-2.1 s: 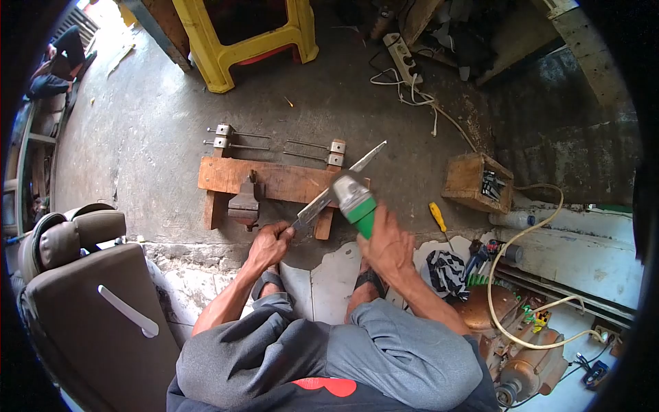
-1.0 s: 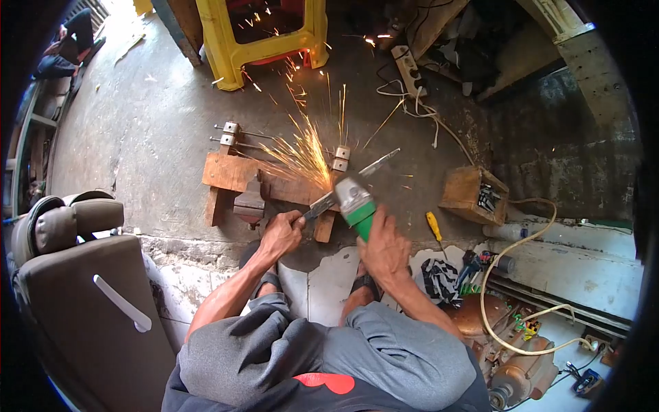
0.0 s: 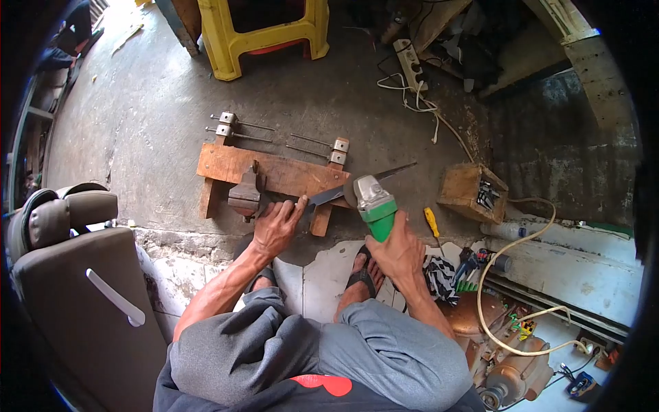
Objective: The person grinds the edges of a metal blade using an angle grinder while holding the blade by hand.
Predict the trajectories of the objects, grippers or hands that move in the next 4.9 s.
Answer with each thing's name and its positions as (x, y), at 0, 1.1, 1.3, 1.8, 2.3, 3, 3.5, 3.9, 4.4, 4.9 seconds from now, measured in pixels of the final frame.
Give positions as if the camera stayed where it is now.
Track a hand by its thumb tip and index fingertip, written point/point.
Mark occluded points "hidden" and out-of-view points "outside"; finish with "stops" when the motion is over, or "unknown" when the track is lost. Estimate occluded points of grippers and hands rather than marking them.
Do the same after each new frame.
green angle grinder: (377, 210) (358, 220) (374, 211) (365, 216) (367, 213) (365, 215) (393, 203) (359, 214) (360, 212) (371, 202)
long metal blade: (342, 191) (358, 186) (338, 192) (365, 181) (329, 196) (326, 195) (344, 189) (322, 198) (325, 196) (336, 192)
right hand: (375, 238)/(399, 211) (362, 246)/(382, 212) (373, 239)/(395, 208) (367, 244)/(389, 215) (370, 240)/(395, 209) (365, 244)/(387, 211) (386, 228)/(409, 212) (362, 239)/(383, 205) (361, 240)/(381, 210) (371, 233)/(394, 203)

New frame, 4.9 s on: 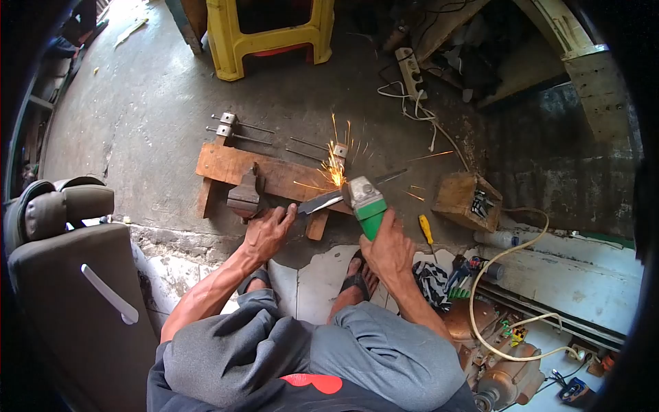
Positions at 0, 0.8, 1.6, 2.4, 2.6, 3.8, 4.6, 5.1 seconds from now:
green angle grinder: (369, 208) (384, 202) (386, 196) (380, 202) (391, 195) (380, 206) (387, 196) (351, 214)
long metal blade: (334, 197) (337, 197) (328, 199) (322, 202) (323, 200) (321, 202) (323, 200) (316, 204)
left hand: (281, 227)/(292, 205) (273, 232)/(287, 211) (264, 240)/(279, 219) (258, 241)/(271, 219) stops
right hand: (367, 238)/(391, 209) (379, 230)/(402, 209) (383, 225)/(403, 208) (378, 229)/(398, 210) (388, 221)/(408, 205) (377, 232)/(400, 204) (383, 226)/(404, 202) (355, 244)/(375, 210)

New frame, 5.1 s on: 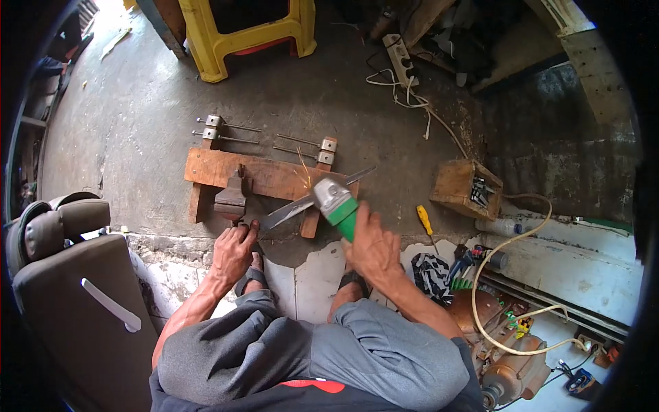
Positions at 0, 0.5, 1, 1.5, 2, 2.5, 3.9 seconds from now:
green angle grinder: (341, 210) (353, 201) (354, 201) (334, 204) (328, 206) (341, 200) (331, 204)
long metal blade: (306, 202) (307, 200) (309, 197) (304, 197) (334, 172) (311, 186) (302, 193)
left hand: (247, 244)/(256, 221) (247, 246)/(256, 222) (258, 238)/(263, 217) (267, 227)/(272, 210) (273, 219)/(277, 204) stops
right hand: (347, 242)/(366, 205) (355, 234)/(373, 202) (352, 234)/(373, 198) (342, 236)/(360, 201) (335, 238)/(351, 200) (346, 233)/(364, 190) (339, 238)/(355, 196)

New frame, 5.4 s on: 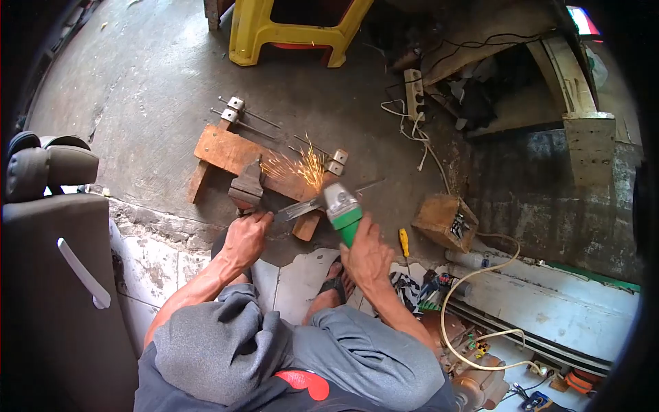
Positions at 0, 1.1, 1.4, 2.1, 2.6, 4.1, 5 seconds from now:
green angle grinder: (345, 215) (366, 212) (353, 218) (373, 213) (340, 236) (384, 222) (376, 225)
long metal blade: (316, 204) (304, 208) (303, 207) (310, 205) (309, 206) (329, 202) (326, 204)
left hand: (260, 230)/(270, 216) (242, 238)/(251, 228) (243, 234)/(250, 224) (253, 234)/(260, 219) (267, 227)/(278, 209) (265, 225)/(278, 208) (261, 228)/(274, 212)
right hand: (346, 247)/(370, 214) (358, 241)/(383, 216) (351, 246)/(374, 222) (366, 238)/(388, 225) (341, 264)/(362, 233) (376, 245)/(399, 228) (372, 249)/(391, 234)

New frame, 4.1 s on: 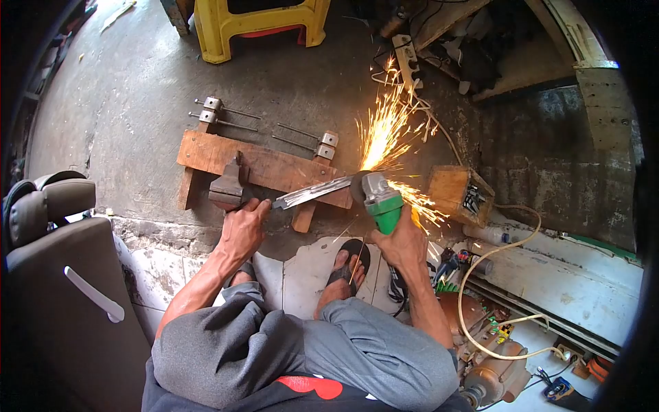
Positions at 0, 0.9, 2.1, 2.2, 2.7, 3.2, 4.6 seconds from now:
green angle grinder: (384, 205) (374, 209) (395, 205) (392, 207) (374, 221) (383, 217) (381, 222)
long metal blade: (321, 190) (318, 192) (310, 201) (309, 201) (308, 206) (305, 210) (305, 215)
left hand: (256, 222)/(267, 203) (252, 227)/(263, 208) (245, 239)/(252, 219) (243, 239)/(250, 220) (240, 245)/(246, 227) (242, 247)/(246, 229) (240, 252)/(244, 239)
right hand: (377, 231)/(402, 210) (372, 237)/(393, 217) (389, 232)/(410, 214) (389, 233)/(411, 215) (375, 246)/(395, 227) stops

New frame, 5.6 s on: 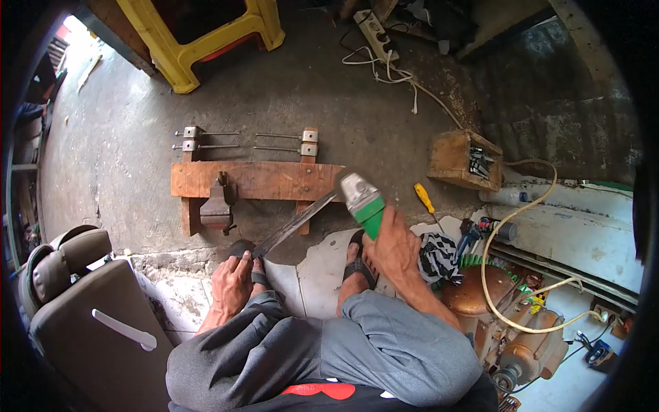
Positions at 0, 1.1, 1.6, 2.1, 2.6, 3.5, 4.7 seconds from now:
green angle grinder: (367, 207) (377, 211) (369, 218) (379, 209) (371, 219) (413, 196) (388, 202)
long metal blade: (297, 222) (297, 218) (297, 221) (299, 219) (301, 218) (298, 161) (289, 164)
left hand: (250, 265)/(249, 253) (249, 259)/(245, 252) (251, 258)/(247, 253) (250, 258)/(246, 253) (249, 257)/(247, 250) (232, 149)/(238, 148) (234, 142)/(236, 140)
right hand: (371, 235)/(389, 202) (373, 240)/(394, 216) (372, 244)/(390, 219) (376, 237)/(397, 215) (370, 245)/(390, 221) (400, 218)/(422, 204) (385, 225)/(405, 203)

